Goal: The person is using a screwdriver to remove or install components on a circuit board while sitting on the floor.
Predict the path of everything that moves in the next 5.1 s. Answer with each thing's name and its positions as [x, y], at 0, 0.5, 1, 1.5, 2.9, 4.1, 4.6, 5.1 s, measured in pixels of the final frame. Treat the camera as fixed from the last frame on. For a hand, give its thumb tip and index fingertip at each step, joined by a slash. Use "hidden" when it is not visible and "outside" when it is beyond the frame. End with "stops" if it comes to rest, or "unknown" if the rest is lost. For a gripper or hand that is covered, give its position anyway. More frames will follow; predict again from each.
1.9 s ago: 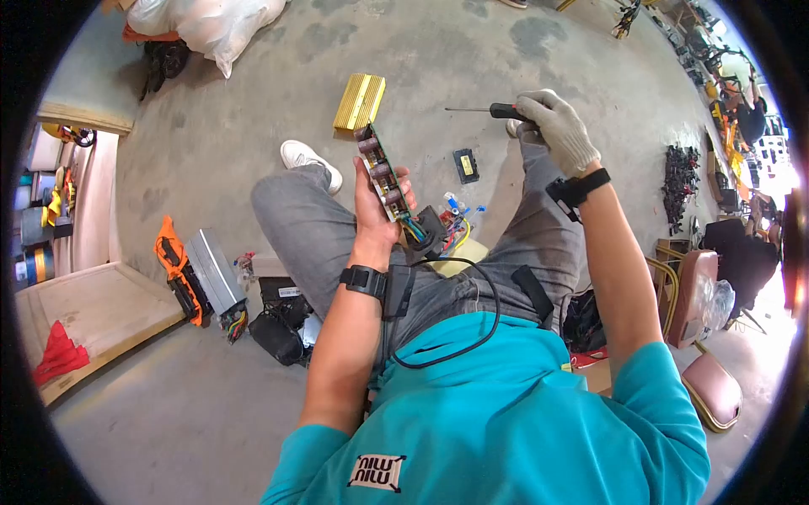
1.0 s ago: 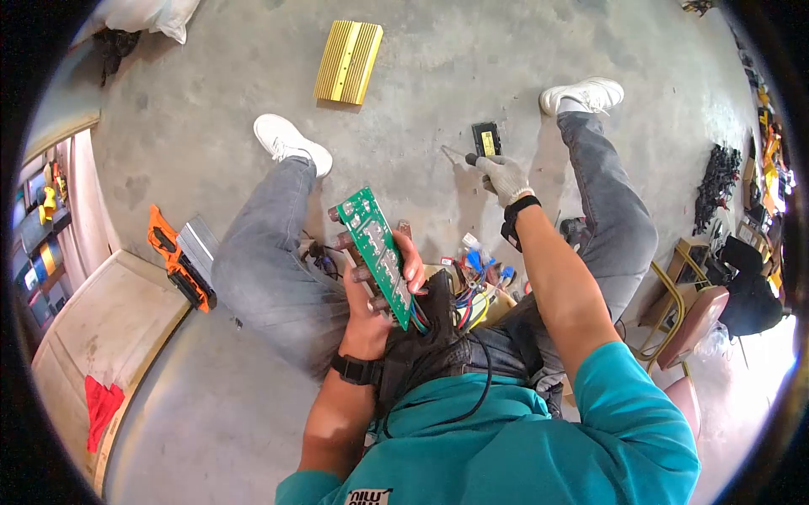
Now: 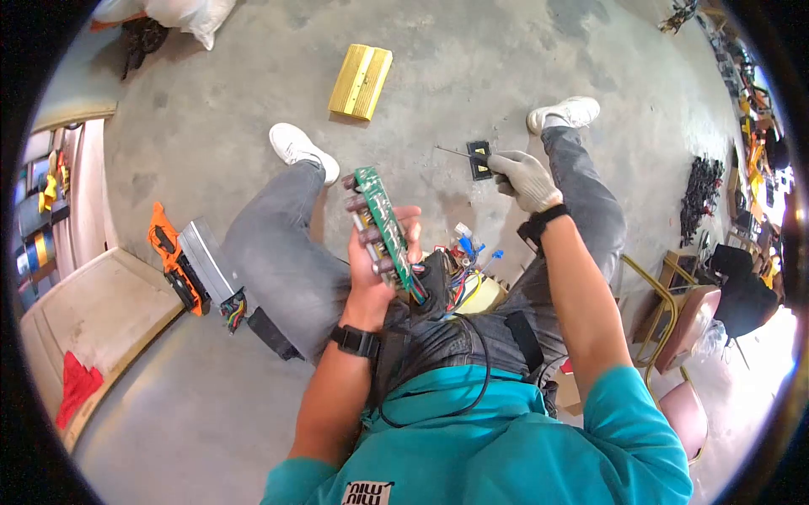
green circuit board with capacitors and wires: [380, 227] [393, 218] [401, 215] [402, 218] [405, 216] [413, 215] [415, 219] [423, 232]
black and red screwdriver: [487, 160] [521, 237] [516, 269] [515, 268] [513, 271] [503, 283] [502, 283] [544, 363]
left hand: [360, 209]/[414, 210] [373, 213]/[417, 201] [384, 209]/[422, 204] [386, 210]/[433, 208] [388, 209]/[426, 211] [386, 209]/[430, 203] [392, 211]/[433, 203] [396, 213]/[427, 215]
right hand: [490, 162]/[488, 165] [554, 251]/[544, 236] [547, 283]/[537, 268] [545, 280]/[536, 266] [542, 290]/[536, 269] [519, 300]/[536, 274] [524, 298]/[541, 275] [577, 388]/[598, 369]

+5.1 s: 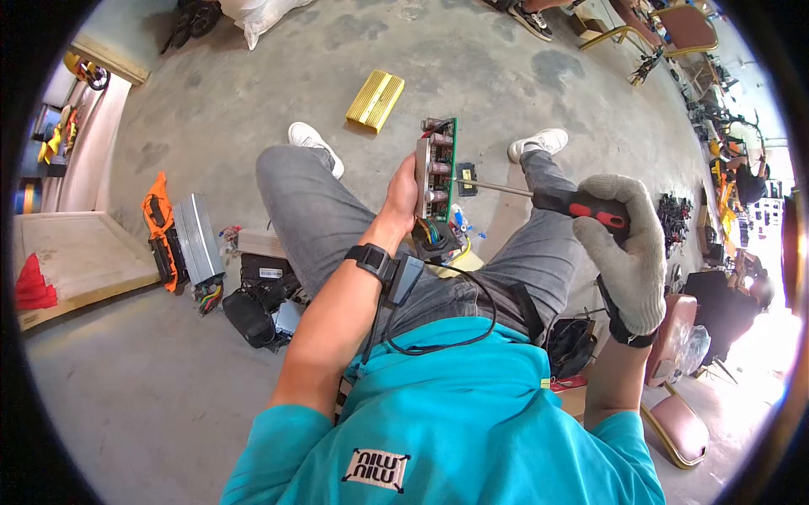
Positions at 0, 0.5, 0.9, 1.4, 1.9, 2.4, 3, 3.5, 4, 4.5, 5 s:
black and red screwdriver: [550, 199] [516, 197] [508, 198] [497, 199] [496, 189] [497, 190] [494, 191] [497, 187] [495, 187] stops
right hand: [583, 223]/[592, 189] [548, 222]/[557, 185] [540, 223]/[544, 184] [529, 230]/[527, 193] [526, 213]/[531, 162] [530, 212]/[531, 157] [524, 213]/[530, 153] [533, 203]/[538, 148] [531, 205]/[532, 147] [530, 198]/[539, 142] [523, 201]/[527, 138]

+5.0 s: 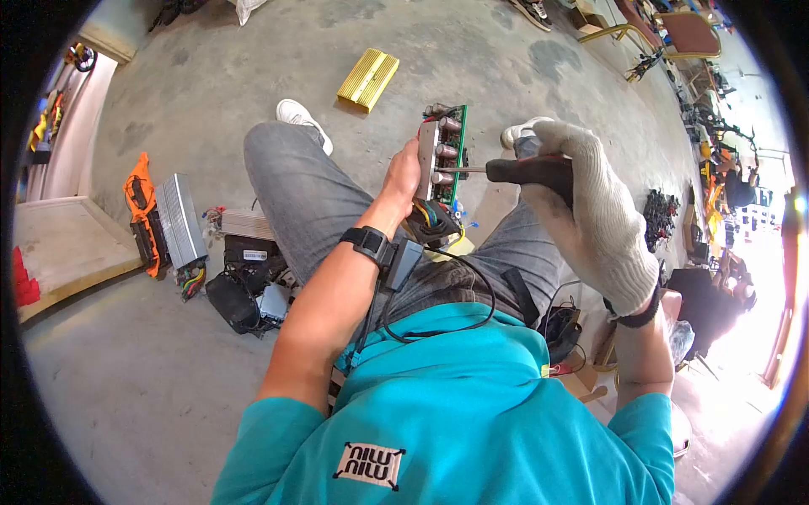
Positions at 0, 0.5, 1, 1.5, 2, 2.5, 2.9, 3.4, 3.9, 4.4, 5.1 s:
right hand: [537, 191]/[547, 128] [542, 187]/[552, 128] [538, 192]/[548, 136] [542, 194]/[552, 133] [539, 191]/[545, 135] [545, 195]/[552, 138] [547, 195]/[556, 137] [533, 187]/[531, 129] [549, 185]/[543, 128] [548, 194]/[543, 143] [553, 189]/[545, 158]

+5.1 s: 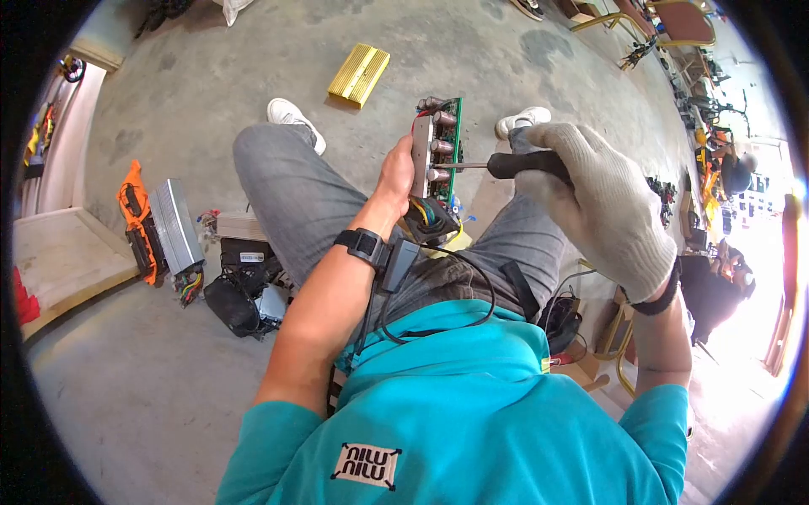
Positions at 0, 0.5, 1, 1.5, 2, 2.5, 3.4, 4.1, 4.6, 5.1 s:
green circuit board with capacitors and wires: [436, 149] [433, 147] [434, 146] [435, 148] [434, 148] [436, 149] [435, 148] [432, 149] [413, 142] [404, 147]
black and red screwdriver: [506, 165] [500, 163] [499, 166] [496, 163] [499, 161] [496, 160] [501, 164] [496, 156] [559, 95] [542, 110]
left hand: [411, 134]/[441, 136] [409, 136]/[439, 141] [411, 137]/[438, 143] [416, 133]/[440, 140] [422, 138]/[444, 142] [418, 138]/[445, 143] [418, 136]/[444, 143] [417, 138]/[439, 144] [395, 136]/[416, 144] [393, 140]/[419, 151]
right hand: [550, 183]/[541, 152] [545, 184]/[536, 145] [542, 182]/[538, 132] [541, 193]/[525, 160] [533, 180]/[529, 140] [536, 179]/[522, 143] [531, 180]/[530, 144] [518, 139]/[543, 139] [599, 92]/[585, 103] [546, 110]/[547, 119]

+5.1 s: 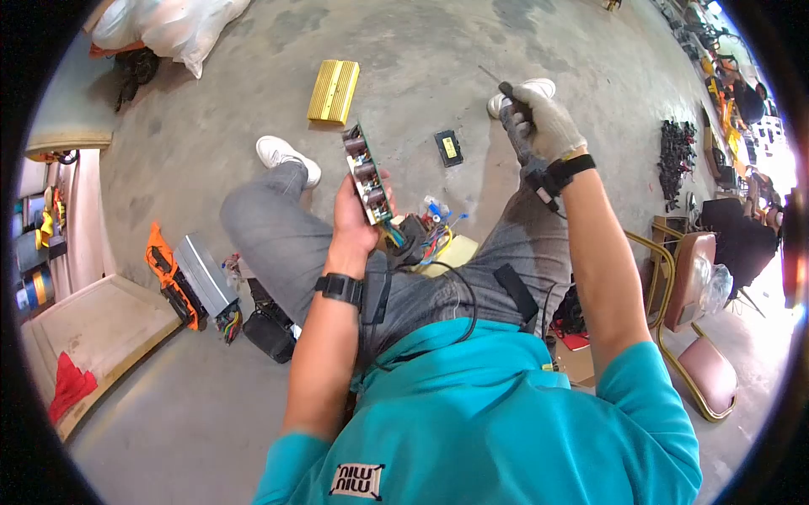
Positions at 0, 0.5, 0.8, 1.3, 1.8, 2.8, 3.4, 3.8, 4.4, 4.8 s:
green circuit board with capacitors and wires: [367, 174] [372, 182] [371, 171] [368, 172] [367, 172] [368, 176] [376, 177] [377, 178] [382, 175] [384, 174]
black and red screwdriver: [507, 90] [485, 130] [481, 127] [477, 128] [474, 121] [471, 197] [477, 205] [478, 206] [476, 204] [465, 196]
left hand: [354, 171]/[383, 174] [362, 172]/[389, 170] [357, 165]/[389, 161] [353, 165]/[388, 162] [355, 167]/[390, 162] [355, 175]/[392, 159] [361, 175]/[402, 166] stops
right hand: [512, 88]/[515, 98] [482, 131]/[483, 143] [478, 130]/[482, 137] [475, 131]/[480, 137] [481, 119]/[482, 128] [498, 198]/[491, 214] [504, 215]/[492, 217] [501, 218]/[494, 215] [497, 220]/[495, 207] [485, 209]/[495, 182]

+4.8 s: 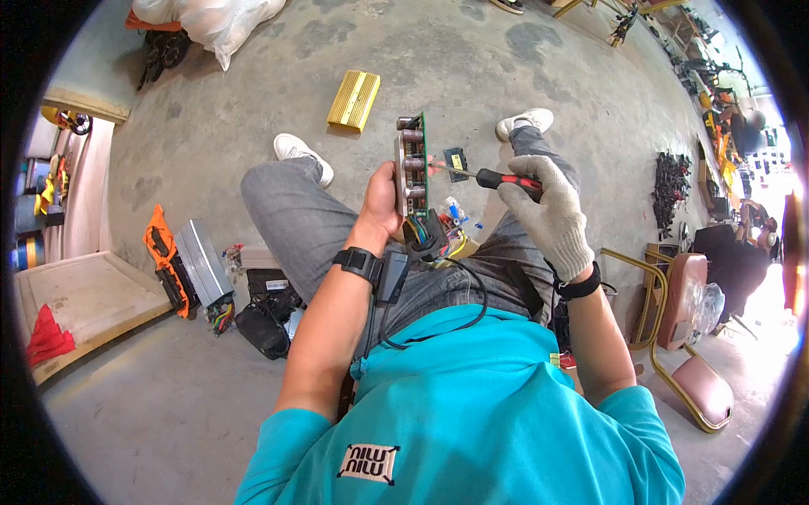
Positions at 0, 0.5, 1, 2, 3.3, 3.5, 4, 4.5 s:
black and red screwdriver: [489, 178] [487, 172] [517, 160] [486, 173] [472, 171] [459, 177] [459, 169] [450, 155]
left hand: [396, 159]/[428, 157] [398, 158]/[429, 154] [390, 159]/[417, 155] [390, 160]/[407, 155] [396, 161]/[413, 150] [396, 161]/[414, 152] [397, 163]/[414, 151] [398, 164]/[414, 160]
right hand: [506, 191]/[515, 168] [509, 184]/[517, 159] [546, 175]/[551, 150] [520, 185]/[522, 153] [510, 189]/[501, 155] [506, 198]/[482, 173] [502, 182]/[482, 139] [479, 156]/[465, 113]

